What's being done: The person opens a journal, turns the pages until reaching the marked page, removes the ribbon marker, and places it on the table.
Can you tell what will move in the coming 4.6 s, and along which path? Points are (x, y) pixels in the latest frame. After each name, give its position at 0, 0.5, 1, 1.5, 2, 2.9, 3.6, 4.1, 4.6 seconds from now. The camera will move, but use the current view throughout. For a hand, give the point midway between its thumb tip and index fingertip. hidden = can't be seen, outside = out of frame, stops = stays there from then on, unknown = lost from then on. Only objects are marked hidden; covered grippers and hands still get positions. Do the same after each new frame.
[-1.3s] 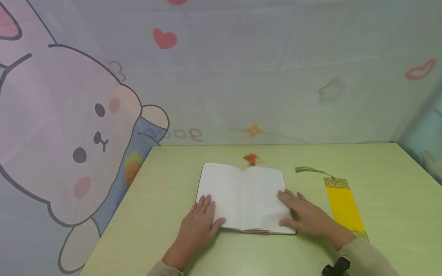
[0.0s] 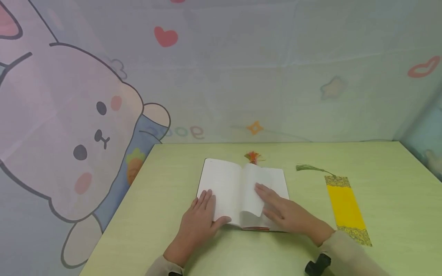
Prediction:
left hand: (220, 201) (223, 197) (222, 191) (219, 189) (220, 195) (221, 200) (221, 201) unknown
right hand: (255, 196) (249, 197) (250, 194) (258, 193) (269, 197) (279, 205) (278, 206) (276, 204) (277, 196)

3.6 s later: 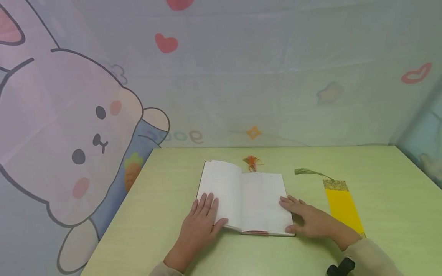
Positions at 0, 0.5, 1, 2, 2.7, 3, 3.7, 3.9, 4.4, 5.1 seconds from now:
right hand: (277, 210) (275, 207) (275, 199) (264, 201) (254, 201) (253, 201) (257, 198) (258, 197) (264, 193) (264, 195)

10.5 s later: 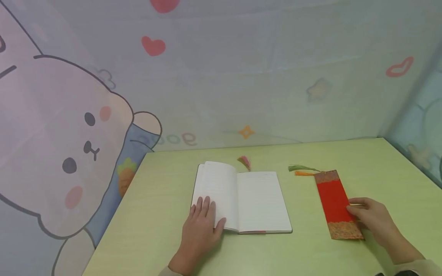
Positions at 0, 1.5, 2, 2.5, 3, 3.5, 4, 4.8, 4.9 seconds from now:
right hand: (338, 199) (315, 186) (296, 193) (281, 201) (275, 207) (273, 209) (271, 199) (267, 194) (265, 195)

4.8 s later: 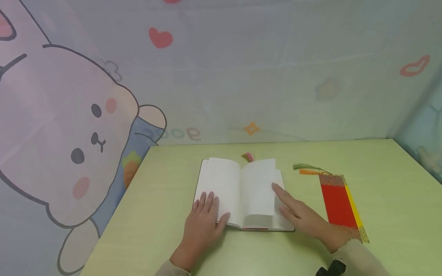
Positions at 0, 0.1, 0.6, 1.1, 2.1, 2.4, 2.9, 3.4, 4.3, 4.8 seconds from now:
left hand: (220, 201) (221, 201) (228, 200) (231, 198) (221, 196) (219, 197) (212, 198) (207, 199) (206, 201) unknown
right hand: (271, 192) (269, 193) (260, 192) (251, 192) (242, 207) (250, 205) unknown

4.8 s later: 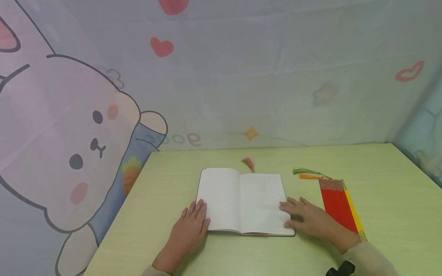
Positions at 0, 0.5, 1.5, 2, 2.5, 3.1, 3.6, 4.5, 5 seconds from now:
right hand: (276, 211) (276, 204) (271, 193) (261, 202) (248, 217) (237, 222) (231, 221) (256, 212) (269, 211)

